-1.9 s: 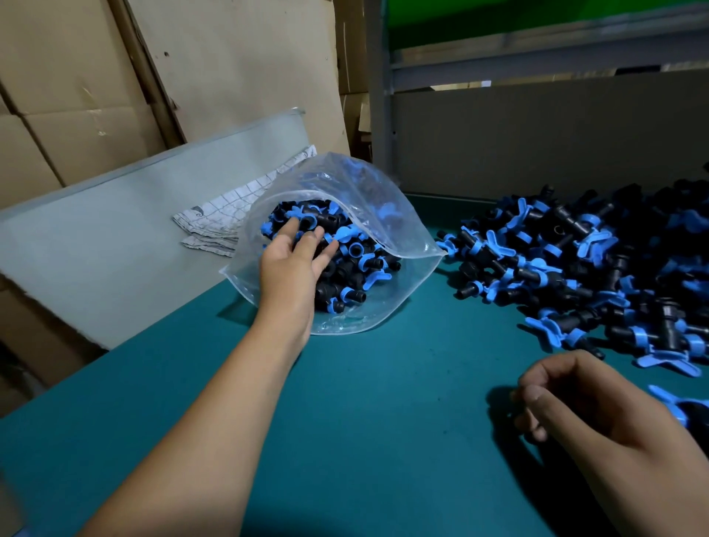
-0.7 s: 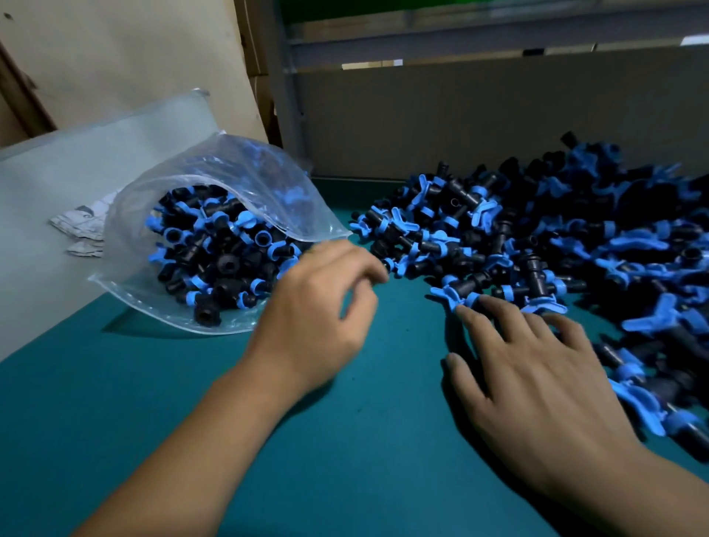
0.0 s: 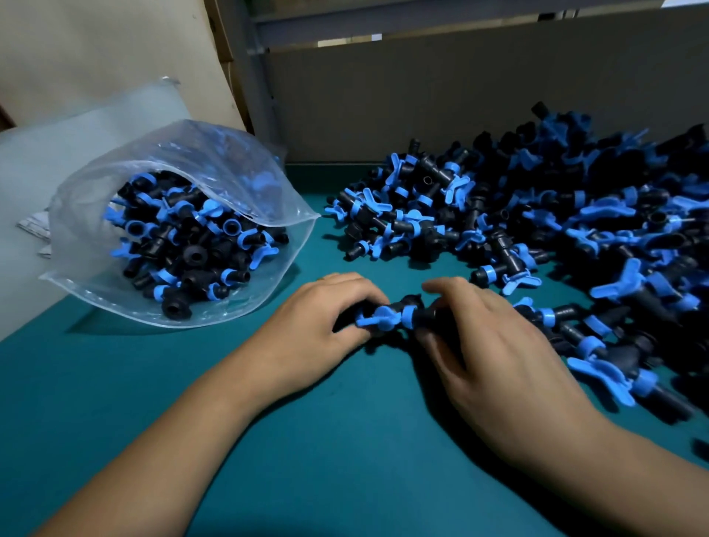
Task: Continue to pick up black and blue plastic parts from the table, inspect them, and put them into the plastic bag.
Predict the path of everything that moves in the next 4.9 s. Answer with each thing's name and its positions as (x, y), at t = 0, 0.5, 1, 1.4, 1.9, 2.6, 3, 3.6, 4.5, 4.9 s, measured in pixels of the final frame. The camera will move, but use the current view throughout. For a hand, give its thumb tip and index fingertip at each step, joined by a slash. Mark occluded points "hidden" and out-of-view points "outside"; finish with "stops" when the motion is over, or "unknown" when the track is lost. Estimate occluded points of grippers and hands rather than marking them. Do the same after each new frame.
black valve with blue handle: (391, 318) (385, 305) (402, 278) (407, 295) (405, 291) (389, 300) (199, 228) hidden hidden hidden
left hand: (377, 327)/(386, 312) (390, 332)/(380, 327) (354, 282)/(350, 298) (375, 299)/(377, 289) (363, 291)/(364, 284) (349, 293)/(352, 283) (137, 210)/(143, 223) (236, 228)/(244, 229) (304, 248)/(310, 258) (386, 324)/(399, 282)
right hand: (425, 330)/(424, 299) (411, 318)/(415, 290) (437, 292)/(433, 304) (449, 278)/(436, 311) (445, 285)/(438, 298) (432, 290)/(440, 323) (397, 331)/(396, 305) (398, 340)/(393, 315) (445, 305)/(496, 252) (409, 351)/(410, 296)

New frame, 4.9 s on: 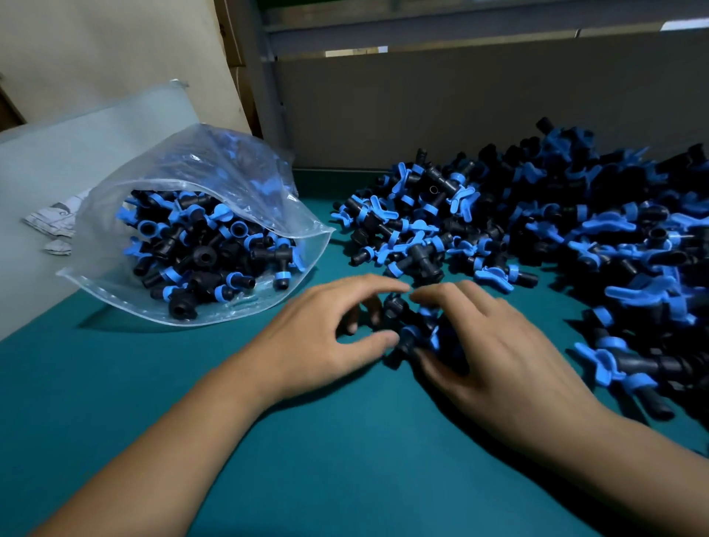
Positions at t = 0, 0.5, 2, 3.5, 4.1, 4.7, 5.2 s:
black valve with blue handle: (408, 324) (399, 311) (406, 306) (195, 223) hidden hidden hidden
black valve with blue handle: (445, 338) (455, 340) (455, 340) (455, 340) (455, 340) (435, 323) (418, 314)
left hand: (392, 330)/(405, 288) (382, 298)/(398, 288) (367, 280)/(372, 293) (194, 213)/(178, 214) (270, 252)/(280, 242) (411, 335)/(416, 306) (403, 316)/(397, 302)
right hand: (413, 356)/(416, 303) (412, 346)/(423, 299) (439, 307)/(447, 299) (416, 342)/(431, 324) (415, 340)/(432, 324) (414, 368)/(428, 294) (418, 341)/(427, 285)

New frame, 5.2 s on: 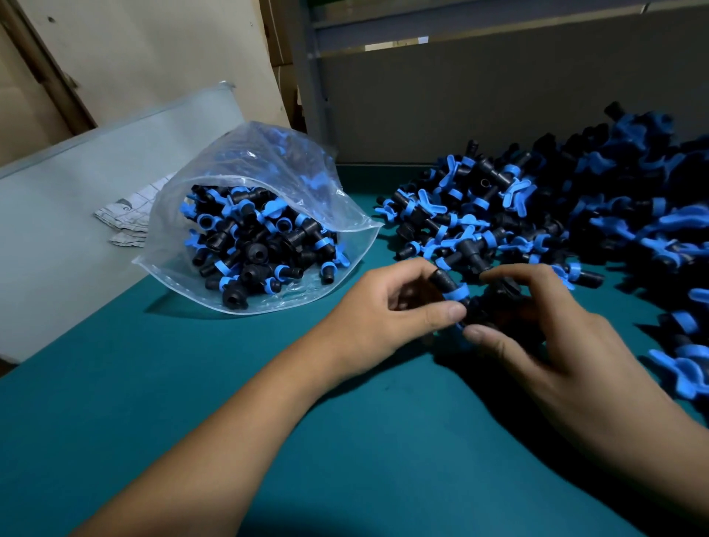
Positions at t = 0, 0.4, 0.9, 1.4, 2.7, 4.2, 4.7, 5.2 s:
black valve with blue handle: (474, 310) (471, 298) (463, 290) (462, 292) (190, 203) hidden hidden hidden
black valve with blue handle: hidden hidden hidden hidden hidden hidden (449, 278) (470, 276)
left hand: (456, 312)/(451, 298) (431, 304)/(417, 291) (425, 292)/(429, 276) (423, 301)/(428, 280) (182, 205)/(180, 200) (474, 198)/(458, 176) (440, 287)/(459, 253) (462, 294)/(470, 238)
right hand: (476, 338)/(485, 281) (505, 298)/(493, 282) (506, 291)/(493, 295) (497, 306)/(496, 294) (506, 314)/(498, 296) (501, 306)/(503, 309) (526, 309)/(539, 281) (489, 296)/(491, 292)

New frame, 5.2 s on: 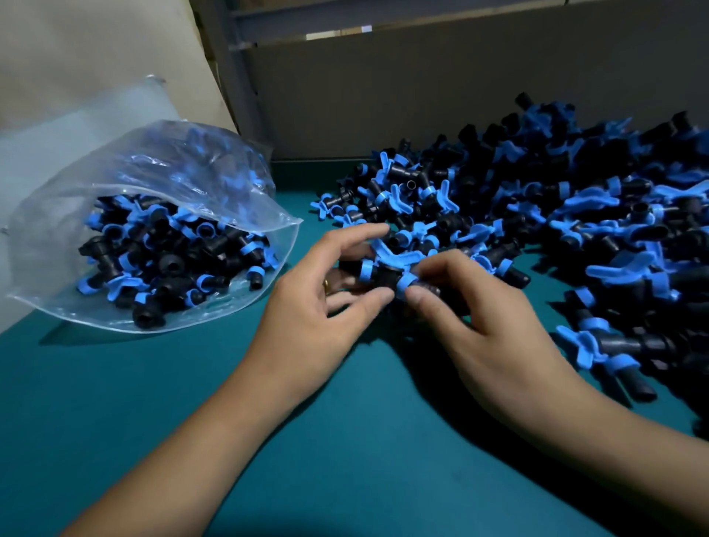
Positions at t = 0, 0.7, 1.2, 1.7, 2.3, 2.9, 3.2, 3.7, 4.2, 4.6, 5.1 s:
black valve with blue handle: (390, 271) (391, 276) (393, 280) (241, 264) (169, 246) (224, 241) (227, 241) (235, 250) hidden hidden hidden
black valve with blue handle: hidden hidden hidden hidden hidden hidden hidden hidden (440, 276) (441, 293) (381, 288)
left hand: (382, 290)/(383, 233) (354, 266)/(359, 272) (357, 300)/(354, 275) (216, 219)/(218, 241) (159, 231)/(164, 234) (237, 234)/(222, 218) (233, 244)/(217, 219) (189, 247)/(188, 236) (208, 261)/(215, 259) (374, 310)/(384, 276) (386, 303)/(375, 250)
right hand: (406, 290)/(409, 286) (436, 265)/(430, 287) (434, 301)/(432, 280) (401, 283)/(402, 309) (403, 298)/(401, 311) (405, 301)/(400, 317) (404, 302)/(399, 318) (400, 305)/(395, 318) (446, 289)/(443, 274) (426, 319)/(419, 276) (391, 312)/(399, 304)

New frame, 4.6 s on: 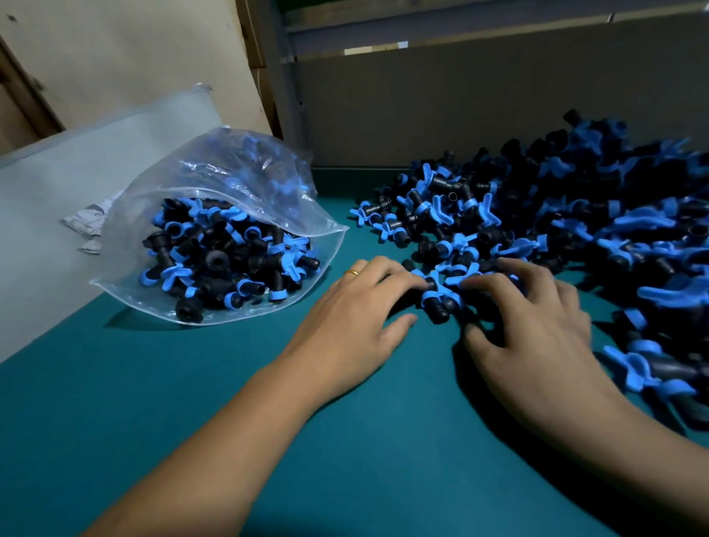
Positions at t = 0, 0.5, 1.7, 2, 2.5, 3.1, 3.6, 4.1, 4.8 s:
black valve with blue handle: (483, 304) (427, 295) (424, 293) (431, 305) (436, 310) (253, 263) (233, 238) (245, 235) hidden
left hand: (415, 317)/(426, 284) (431, 311)/(423, 258) (388, 306)/(396, 282) (392, 321)/(393, 306) (394, 331)/(388, 311) (219, 241)/(228, 260) (204, 226)/(210, 216) (226, 225)/(225, 205) (215, 233)/(227, 214)
right hand: (466, 329)/(460, 286) (437, 319)/(445, 312) (462, 313)/(464, 298) (476, 338)/(477, 322) (484, 352)/(485, 339) (425, 347)/(424, 319) (431, 349)/(426, 331) (431, 350)/(427, 337) (432, 344)/(430, 336)

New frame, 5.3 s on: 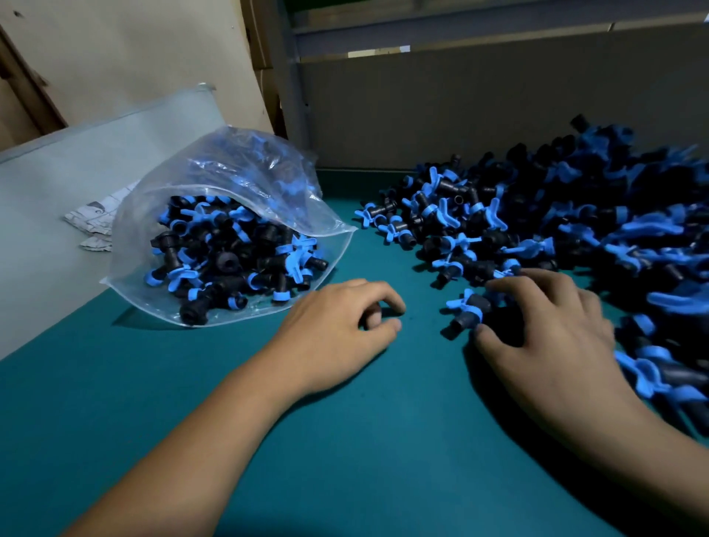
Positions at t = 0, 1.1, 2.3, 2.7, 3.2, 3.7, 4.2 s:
black valve with blue handle: (479, 311) (452, 310) (443, 301) (290, 285) (173, 225) (212, 217) hidden
left hand: (393, 314)/(402, 310) (402, 309)/(401, 309) (392, 309)/(397, 284) (296, 243)/(291, 256) (157, 213)/(169, 225) (219, 213)/(222, 198) (243, 239)/(218, 191)
right hand: (474, 329)/(486, 287) (445, 334)/(452, 266) (465, 322)/(466, 313) (432, 338)/(434, 331) (434, 336)/(434, 326) (435, 337)/(435, 329) (433, 340)/(432, 338)

